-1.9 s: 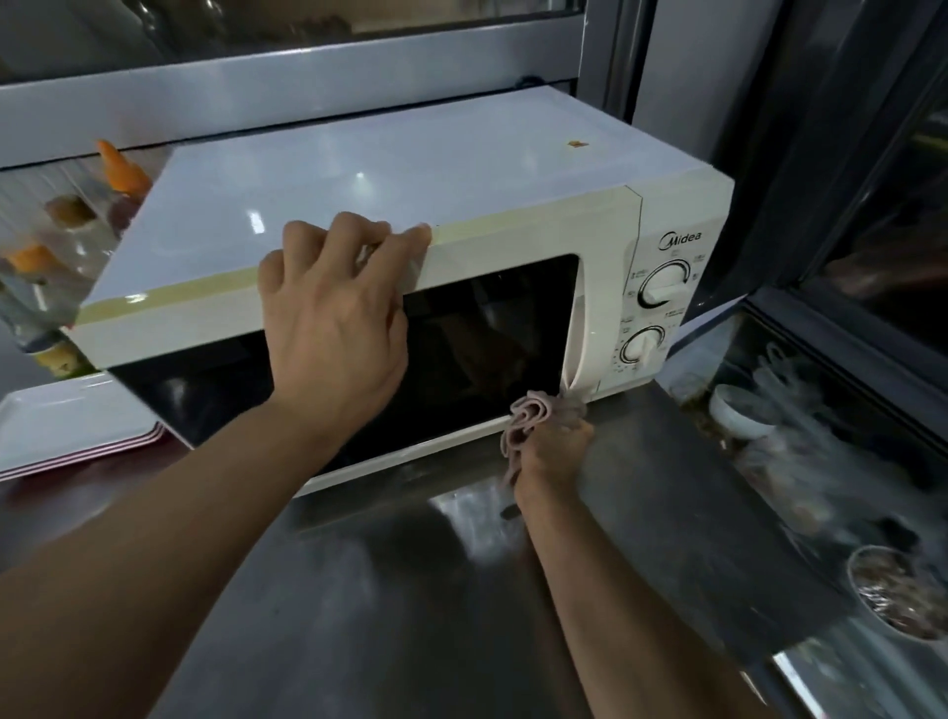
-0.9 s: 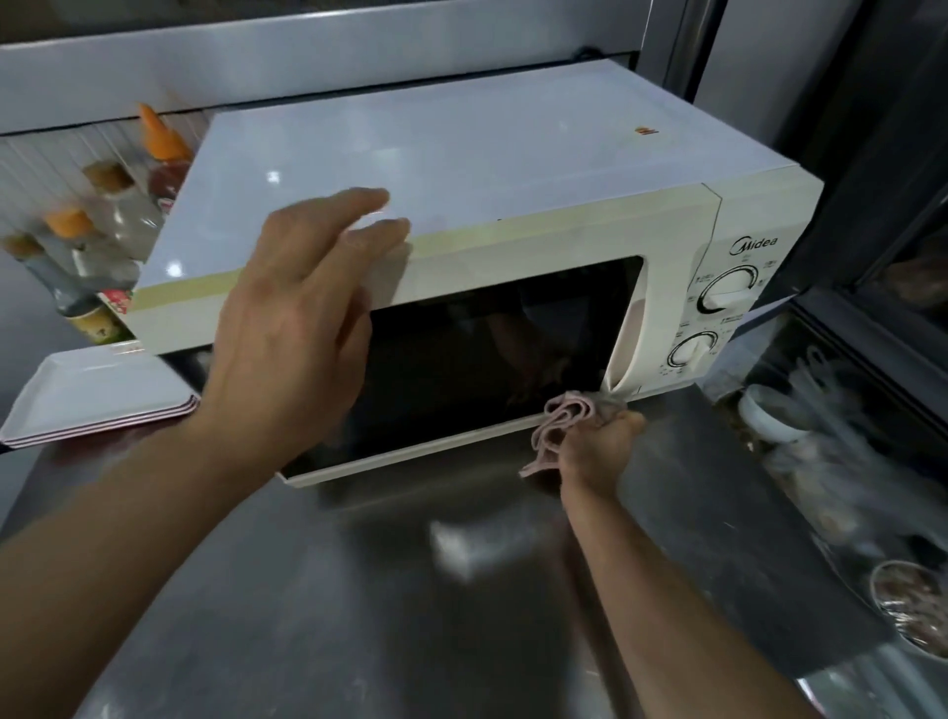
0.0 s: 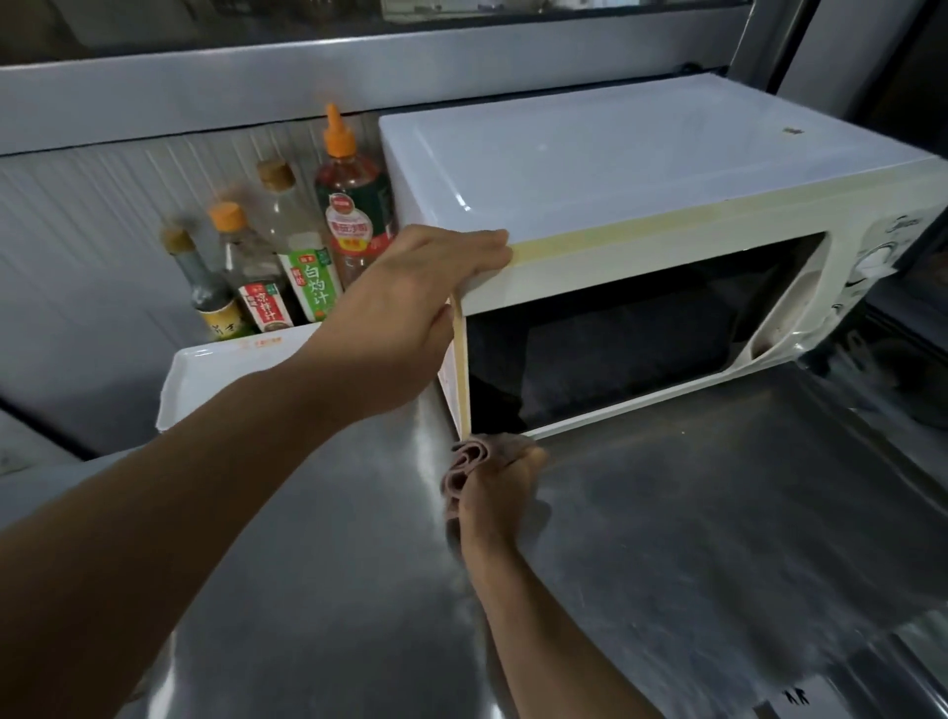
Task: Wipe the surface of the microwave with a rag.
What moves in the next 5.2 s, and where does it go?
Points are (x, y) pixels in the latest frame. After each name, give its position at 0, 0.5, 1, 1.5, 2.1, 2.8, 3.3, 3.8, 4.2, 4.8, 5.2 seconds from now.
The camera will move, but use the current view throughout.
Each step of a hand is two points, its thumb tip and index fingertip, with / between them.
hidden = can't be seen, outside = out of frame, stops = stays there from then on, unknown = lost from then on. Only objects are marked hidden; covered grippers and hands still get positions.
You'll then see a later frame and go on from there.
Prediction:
pinkish-brown rag: (477, 464) (481, 393) (477, 420) (498, 393) (617, 282) (804, 234) (744, 322) (758, 280) (706, 368) (678, 376) (675, 293)
left hand: (432, 298)/(503, 235) (368, 299)/(455, 234) (411, 293)/(482, 220) (411, 297)/(488, 238) (470, 279)/(529, 208) (540, 251)/(564, 246) (541, 250)/(559, 245) (540, 251)/(561, 246) (541, 249)/(559, 244) (540, 249)/(560, 244) (518, 270)/(555, 218)
right hand: (493, 446)/(473, 432) (479, 393)/(506, 385) (461, 443)/(477, 431) (505, 409)/(508, 382) (633, 303)/(635, 256) (819, 253)/(827, 209) (729, 353)/(765, 308) (748, 306)/(799, 250) (684, 385)/(722, 358) (666, 394)/(687, 366) (672, 310)/(704, 275)

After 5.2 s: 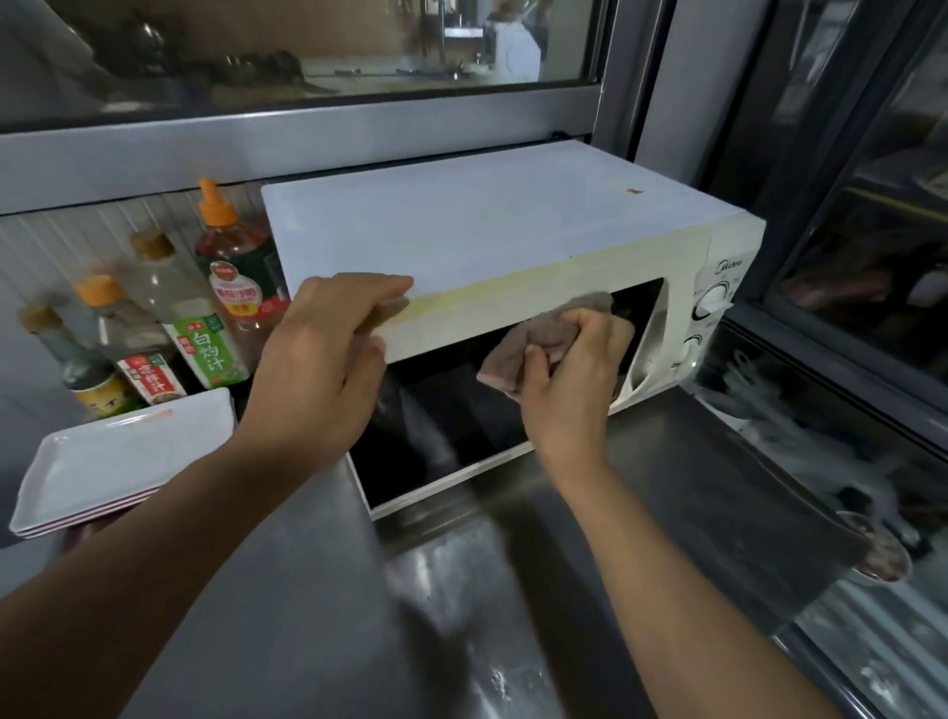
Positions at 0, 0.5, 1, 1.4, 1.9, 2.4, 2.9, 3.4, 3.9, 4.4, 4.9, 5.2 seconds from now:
pinkish-brown rag: (539, 341) (509, 451) (472, 432) (442, 382) (430, 485) (407, 477) (366, 413) (413, 496) (584, 427) (466, 479) (389, 543) (414, 560)
left hand: (369, 337)/(403, 286) (325, 402)/(367, 317) (309, 409)/(364, 322) (303, 397)/(338, 306) (322, 436)/(336, 318) (312, 442)/(336, 316) (258, 421)/(334, 314) (291, 417)/(335, 321) (315, 408)/(332, 324) (328, 418)/(339, 325) (310, 448)/(333, 320) (278, 474)/(314, 334)
right hand: (540, 356)/(560, 324) (518, 456)/(519, 436) (475, 444)/(471, 426) (444, 396)/(451, 366) (430, 492)/(431, 475) (405, 481)/(406, 463) (360, 412)/(372, 390) (413, 493)/(422, 485) (590, 419)/(594, 411) (478, 484)/(474, 468) (407, 526)/(386, 527) (425, 542)/(414, 519)

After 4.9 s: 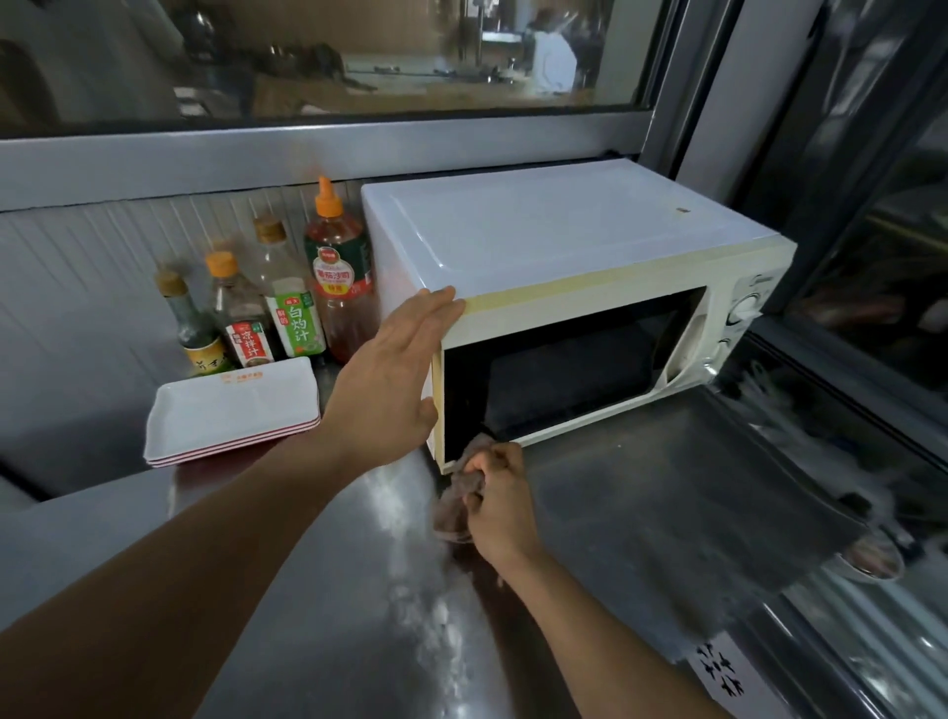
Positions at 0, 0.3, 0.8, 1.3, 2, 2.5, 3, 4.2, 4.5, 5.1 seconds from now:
pinkish-brown rag: (464, 489) (496, 496) (498, 512) (437, 523) (333, 446) (404, 285) (427, 284) (418, 285) (406, 310) (390, 240)
left hand: (425, 400)/(455, 300) (408, 415)/(446, 309) (295, 588)/(314, 471) (182, 677)/(212, 531) (160, 467)/(224, 380) (275, 358)/(327, 304) (331, 302)/(376, 247) (359, 239)/(394, 202) (357, 227)/(395, 202) (350, 221)/(388, 198)
right hand: (478, 477)/(462, 476) (506, 482)/(496, 465) (507, 491)/(485, 472) (455, 497)/(425, 491) (342, 453)/(327, 463) (415, 359)/(401, 330) (408, 337)/(422, 295) (404, 334)/(404, 289) (396, 350)/(401, 312) (379, 281)/(386, 245)

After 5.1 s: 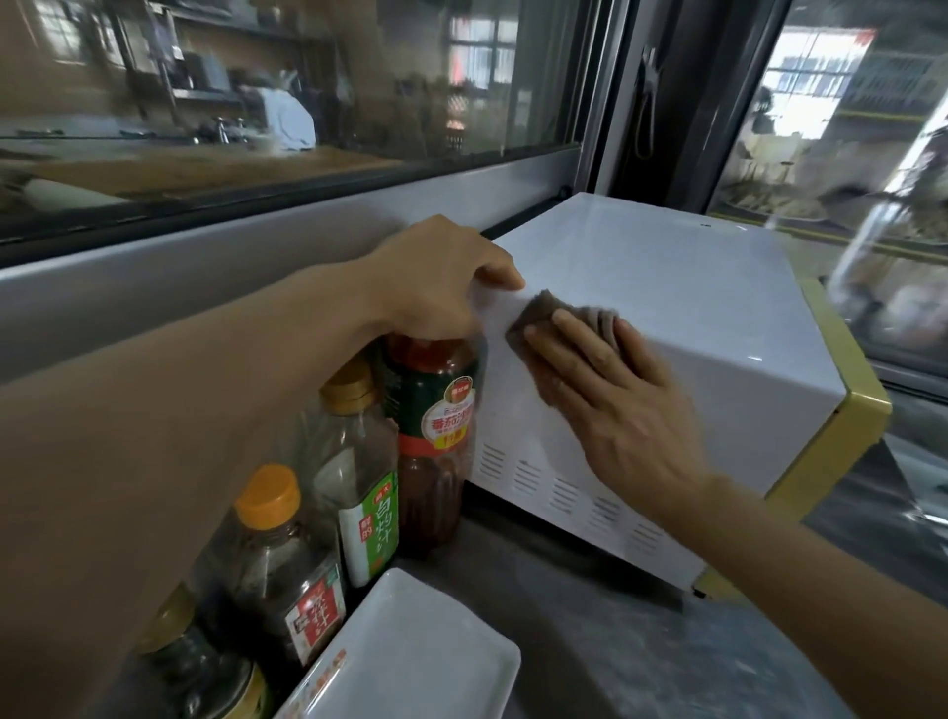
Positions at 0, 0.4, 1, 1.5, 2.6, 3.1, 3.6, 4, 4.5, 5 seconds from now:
pinkish-brown rag: (560, 329) (534, 368) (524, 426) (508, 445) (705, 446) (778, 434) (599, 488) (623, 484) (503, 474) (494, 464)
left hand: (478, 321)/(526, 271) (456, 331)/(523, 265) (465, 339)/(513, 259) (473, 337)/(520, 269) (535, 388)/(590, 292) (531, 406)/(585, 294) (506, 380)/(590, 285) (497, 361)/(569, 278) (485, 366)/(577, 284) (493, 366)/(574, 278)
right hand: (574, 393)/(539, 338) (555, 426)/(516, 381) (553, 501)/(515, 458) (543, 519)/(498, 473) (714, 512)/(683, 448) (769, 484)/(773, 420) (621, 556)/(576, 498) (660, 545)/(618, 483) (544, 528)/(490, 490) (520, 507)/(466, 475)

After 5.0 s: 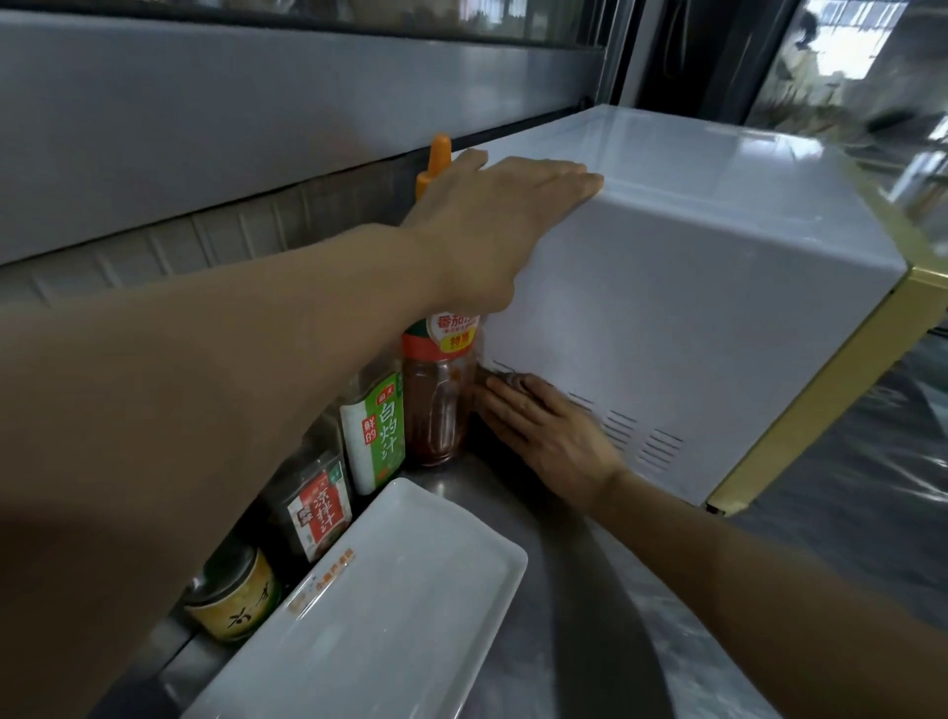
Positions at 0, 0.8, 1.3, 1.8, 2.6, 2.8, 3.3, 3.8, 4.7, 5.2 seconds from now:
pinkish-brown rag: (502, 384) (554, 397) (586, 352) (841, 304) (686, 431) (605, 446) (509, 472) (655, 533) (903, 376) (751, 468)
left hand: (502, 264)/(594, 159) (523, 275)/(592, 167) (525, 283)/(588, 168) (539, 296)/(582, 182) (538, 298)/(576, 180) (532, 294)/(579, 175) (534, 292)/(587, 174) (541, 286)/(593, 161) (651, 319)/(750, 202) (663, 334)/(729, 229)
right hand: (528, 428)/(473, 393) (586, 461)/(540, 412) (626, 432)/(574, 363) (872, 335)/(835, 258) (733, 486)/(671, 440) (624, 491)/(593, 462) (525, 500)/(495, 439) (683, 567)/(642, 500) (937, 409)/outside (752, 457)/(790, 461)

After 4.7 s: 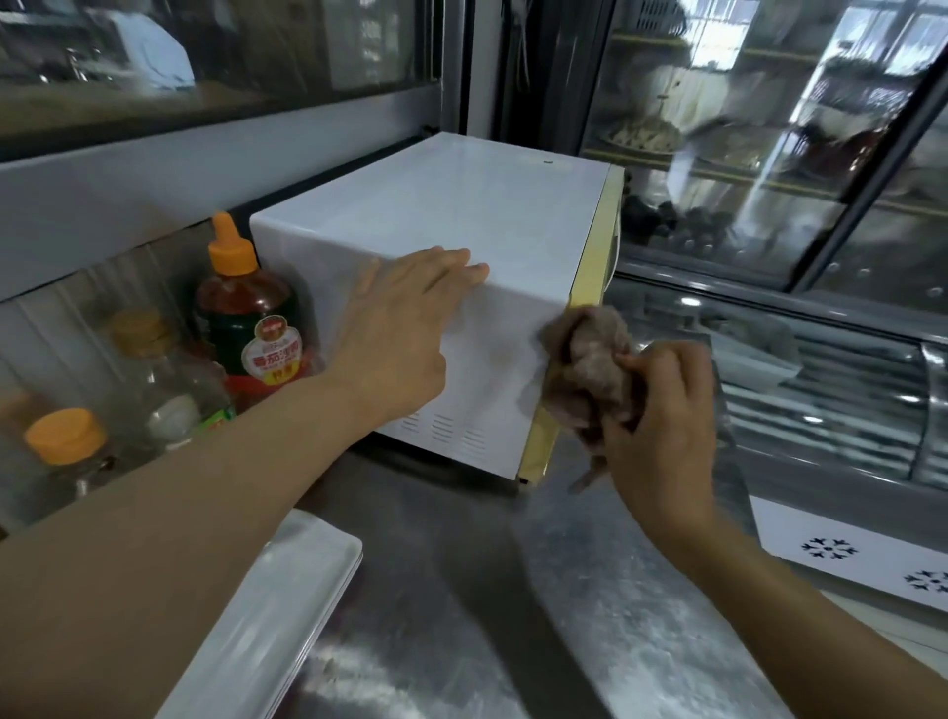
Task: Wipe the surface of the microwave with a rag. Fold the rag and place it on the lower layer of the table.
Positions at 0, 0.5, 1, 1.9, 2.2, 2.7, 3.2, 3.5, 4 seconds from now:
pinkish-brown rag: (590, 374) (536, 447) (536, 487) (696, 517) outside hidden hidden outside outside
left hand: (422, 347)/(476, 256) (433, 358)/(471, 274) (436, 356)/(472, 274) (516, 520)/(537, 396) outside/(612, 573) outside unknown
right hand: (612, 395)/(621, 374) (536, 439)/(561, 438) (550, 474)/(553, 459) (740, 506)/(707, 474) outside/(945, 660) unknown

